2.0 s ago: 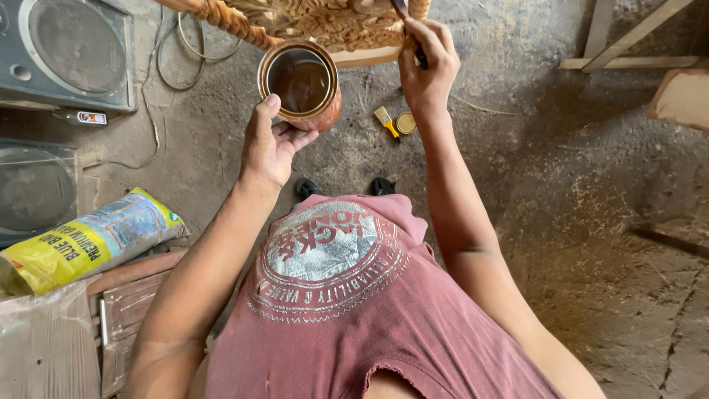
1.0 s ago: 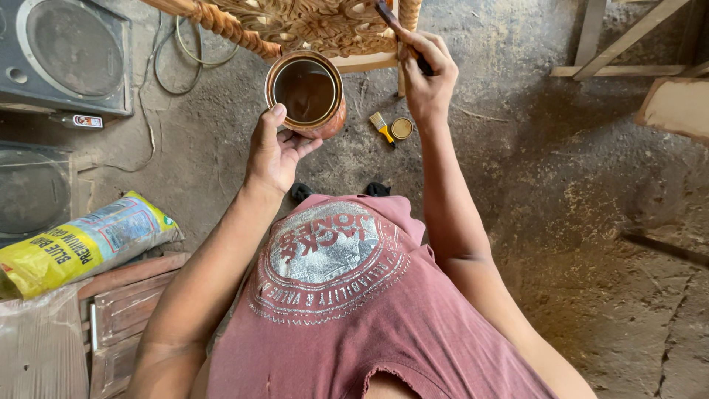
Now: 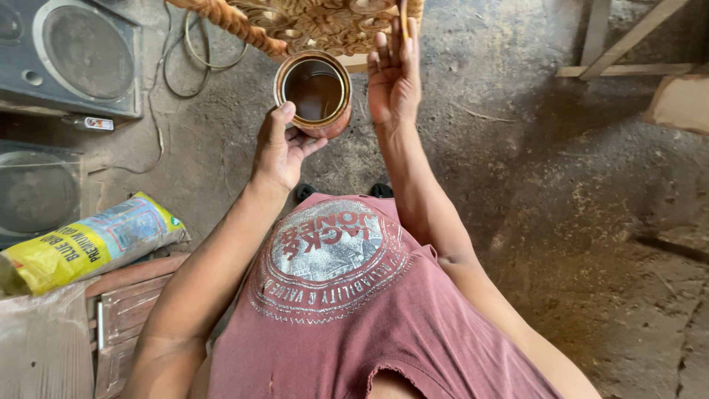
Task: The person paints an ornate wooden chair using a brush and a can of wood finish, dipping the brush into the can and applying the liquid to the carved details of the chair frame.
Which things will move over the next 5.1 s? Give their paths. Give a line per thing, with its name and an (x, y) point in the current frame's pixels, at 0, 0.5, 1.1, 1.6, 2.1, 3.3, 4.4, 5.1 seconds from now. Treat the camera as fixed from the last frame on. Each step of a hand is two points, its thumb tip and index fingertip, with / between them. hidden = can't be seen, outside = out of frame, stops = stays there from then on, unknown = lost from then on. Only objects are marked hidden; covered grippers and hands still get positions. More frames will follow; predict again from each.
open can of wood finish: (314, 93) (308, 102) (309, 99) (309, 101) (303, 100) (301, 103) (300, 104) (297, 108)
paintbrush with black-tipped handle: (404, 20) (415, 44) (410, 37) (410, 38) (410, 47) (403, 52) (408, 48) (401, 48)
left hand: (285, 108)/(295, 103) (280, 116)/(292, 113) (281, 112)/(290, 105) (282, 113)/(292, 108) (275, 113)/(286, 107) (275, 115)/(283, 109) (273, 117)/(284, 112) (272, 121)/(280, 116)
right hand: (414, 47)/(415, 24) (419, 56)/(423, 41) (412, 54)/(413, 39) (412, 50)/(413, 32) (415, 62)/(419, 50) (412, 55)/(408, 49) (412, 57)/(413, 47) (398, 57)/(399, 49)

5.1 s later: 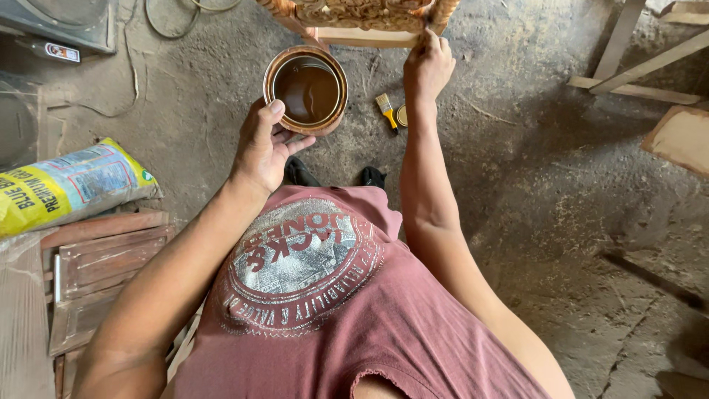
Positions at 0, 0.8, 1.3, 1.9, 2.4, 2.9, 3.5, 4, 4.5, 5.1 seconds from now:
open can of wood finish: (306, 91) (234, 95) (197, 95) (163, 42) (119, 24) (131, 23) (134, 21) (134, 29) (146, 41) (154, 48)
paintbrush with black-tipped handle: (428, 31) (252, 125) (184, 118) (239, 59) (201, 1) hidden hidden hidden (232, 38) hidden
left hand: (275, 106)/(284, 96) (200, 104)/(214, 88) (164, 105)/(180, 83) (124, 48)/(161, 44) (75, 21)/(130, 24) (85, 17)/(140, 18) (85, 14)/(146, 19) (87, 23)/(143, 25) (99, 37)/(144, 36) (109, 48)/(146, 44)
right hand: (423, 41)/(425, 32) (257, 128)/(257, 119) (190, 122)/(187, 118) (248, 76)/(250, 63) (206, 20)/outside (226, 27)/(210, 2) (211, 22)/outside (193, 16)/outside (220, 14)/(227, 14) (214, 32)/(205, 10)

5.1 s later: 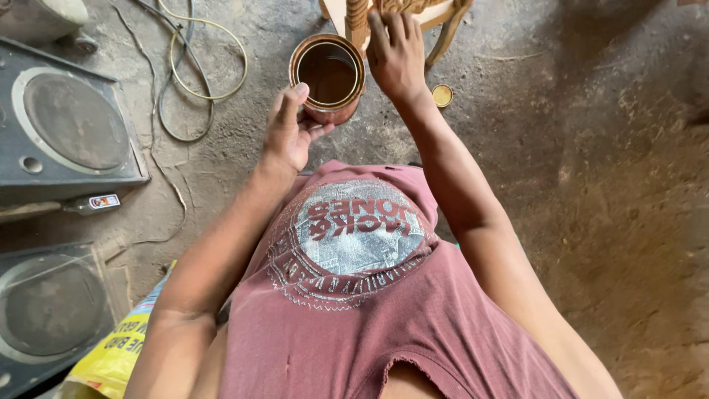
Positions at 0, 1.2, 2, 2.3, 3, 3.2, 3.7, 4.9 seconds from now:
open can of wood finish: (327, 76) (322, 82) (320, 80) (316, 78) (314, 70) (311, 68) (319, 67) (365, 62)
paintbrush with black-tipped handle: hidden hidden (384, 24) (378, 24) (373, 21) (377, 18) (387, 16) (448, 50)
left hand: (299, 89)/(303, 84) (298, 95)/(302, 90) (294, 91)/(296, 89) (290, 88)/(292, 84) (291, 82)/(290, 80) (286, 82)/(287, 78) (295, 77)/(300, 78) (345, 71)/(331, 68)
right hand: (374, 35)/(374, 9) (377, 48)/(373, 35) (385, 57)/(379, 40) (380, 41)/(375, 25) (374, 47)/(369, 35) (376, 53)/(371, 40) (387, 23)/(381, 14) (461, 43)/(463, 39)

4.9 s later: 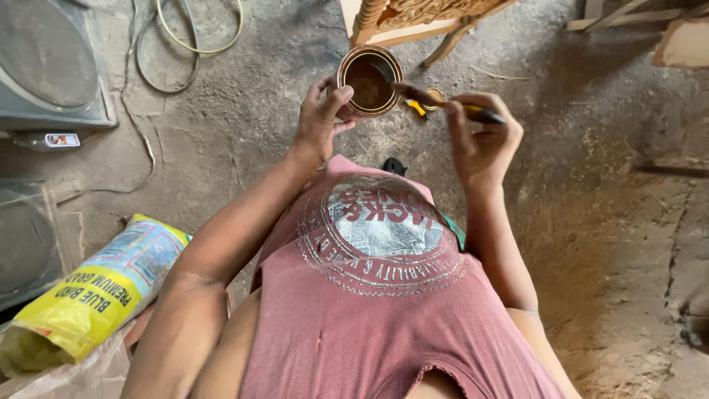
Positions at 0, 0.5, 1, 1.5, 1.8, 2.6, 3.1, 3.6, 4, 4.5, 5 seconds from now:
open can of wood finish: (368, 82) (380, 79) (390, 48) (382, 41) (382, 44) (383, 48) (399, 51) (432, 68) (443, 66) (448, 64) (441, 72)
paintbrush with black-tipped handle: (443, 103) (440, 97) (508, 51) (474, 6) (471, 7) outside (545, 28) outside outside outside (544, 18)
left hand: (348, 91)/(335, 78) (359, 89)/(344, 67) (365, 56)/(364, 50) (357, 49)/(353, 41) (359, 48)/(355, 38) (360, 55)/(353, 44) (379, 57)/(373, 51) (418, 82)/(402, 72) (432, 80)/(411, 74) (433, 78)/(417, 72) (429, 86)/(410, 78)
right hand: (455, 100)/(458, 96) (441, 96)/(445, 90) (519, 64)/(523, 53) (470, 17)/(471, 1) (473, 24)/(472, 7) (487, 31)/(477, 10) (551, 41)/(553, 29) outside (537, 8)/outside (531, 12)/outside (556, 30)/(551, 17)

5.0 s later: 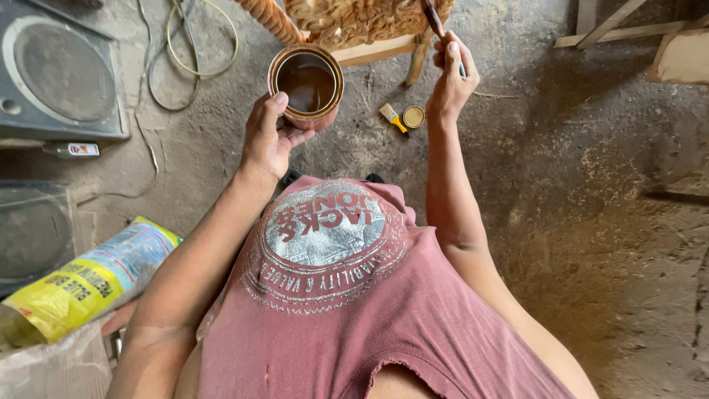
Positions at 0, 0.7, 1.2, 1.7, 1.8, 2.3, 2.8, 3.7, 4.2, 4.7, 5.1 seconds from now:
open can of wood finish: (306, 85) (297, 89) (295, 87) (282, 90) (278, 93) (281, 99) (339, 109) (272, 73) (247, 71) (248, 71) (246, 77)
paintbrush with black-tipped handle: (442, 34) (415, 28) (411, 22) (413, 26) (414, 35) (429, 45) (349, 120) (366, 51) (334, 35) (337, 33) (318, 32)
left hand: (278, 98)/(285, 91) (272, 101)/(277, 93) (268, 97)/(276, 91) (255, 102)/(260, 95) (251, 104)/(258, 100) (255, 112)/(262, 102) (317, 119)/(308, 104) (245, 83)/(259, 77) (215, 80)/(229, 71) stops
right hand: (455, 46)/(450, 33) (420, 40)/(419, 28) (404, 36)/(404, 25) (414, 45)/(413, 32) (424, 50)/(423, 36) (440, 49)/(438, 42) (348, 120)/(346, 113) (379, 60)/(377, 48) (341, 43)/(342, 32) (345, 40)/(342, 31) (322, 43)/(321, 33)

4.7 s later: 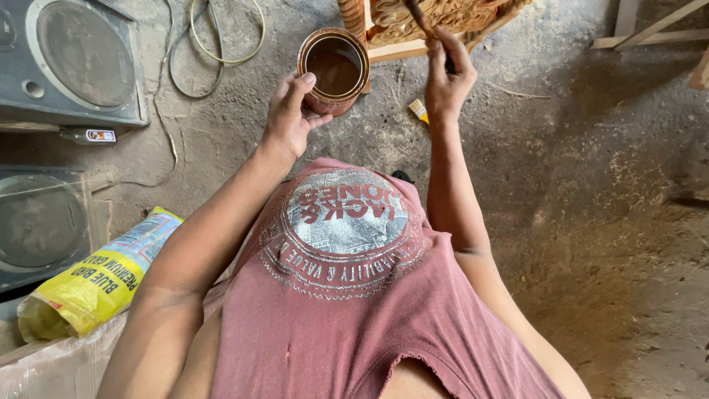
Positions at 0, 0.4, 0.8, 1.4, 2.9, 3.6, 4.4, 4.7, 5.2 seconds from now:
open can of wood finish: (333, 70) (331, 76) (323, 79) (322, 88) (312, 85) (315, 87) (351, 87) (349, 83) (357, 84)
paintbrush with black-tipped handle: (429, 32) (407, 30) (400, 34) (425, 57) (405, 45) (414, 49) (376, 101) (414, 115) (425, 118)
left hand: (306, 79)/(308, 71) (305, 83)/(304, 73) (295, 88)/(296, 74) (295, 97)/(294, 82) (287, 95)/(288, 84) (288, 96)/(289, 84) (327, 98)/(320, 82) (326, 92)/(324, 81) (332, 95)/(333, 84)
right hand: (437, 40)/(434, 30) (410, 43)/(409, 31) (390, 60)/(391, 38) (436, 70)/(433, 61) (409, 59)/(402, 51) (421, 62)/(423, 49) (381, 100)/(384, 98) (426, 117)/(428, 118) (436, 128)/(435, 126)

